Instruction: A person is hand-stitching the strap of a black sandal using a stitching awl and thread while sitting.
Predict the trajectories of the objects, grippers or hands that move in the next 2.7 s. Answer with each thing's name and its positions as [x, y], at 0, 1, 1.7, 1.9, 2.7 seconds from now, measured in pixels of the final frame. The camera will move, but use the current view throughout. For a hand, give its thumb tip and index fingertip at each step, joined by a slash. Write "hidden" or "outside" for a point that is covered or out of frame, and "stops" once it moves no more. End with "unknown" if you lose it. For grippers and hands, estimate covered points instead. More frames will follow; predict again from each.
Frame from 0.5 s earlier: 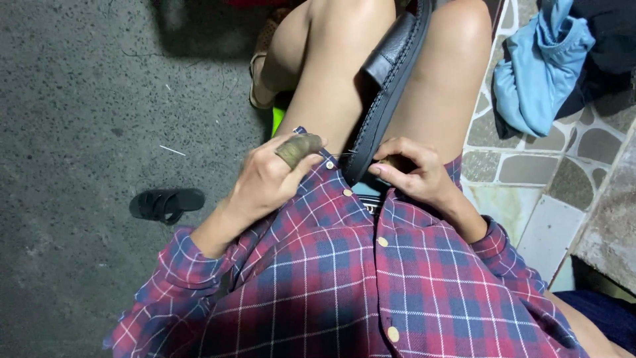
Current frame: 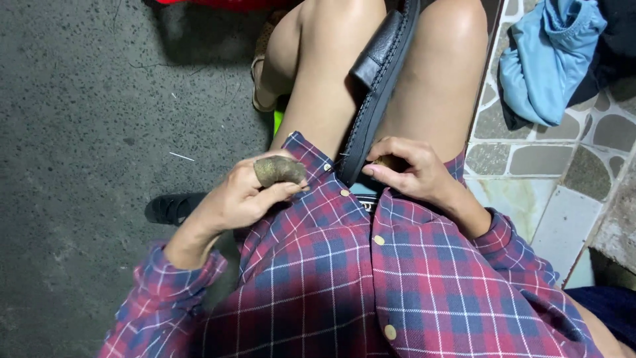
black sandal: [382, 87] [382, 86] [385, 80] [384, 79] [386, 73]
stitching awl: [389, 162] [388, 162] [390, 160] [394, 161] [405, 152]
stitching thread: [322, 169] [343, 154] hidden hidden hidden
left hand: [300, 183]/[309, 184] [336, 163]/[331, 162] [334, 177]/[326, 190] [331, 171]/[326, 187] [334, 156]/[383, 167]
right hand: [366, 165]/[366, 157] [368, 167]/[367, 160] [389, 168]/[378, 161] [394, 172]/[377, 159] [431, 171]/[407, 144]

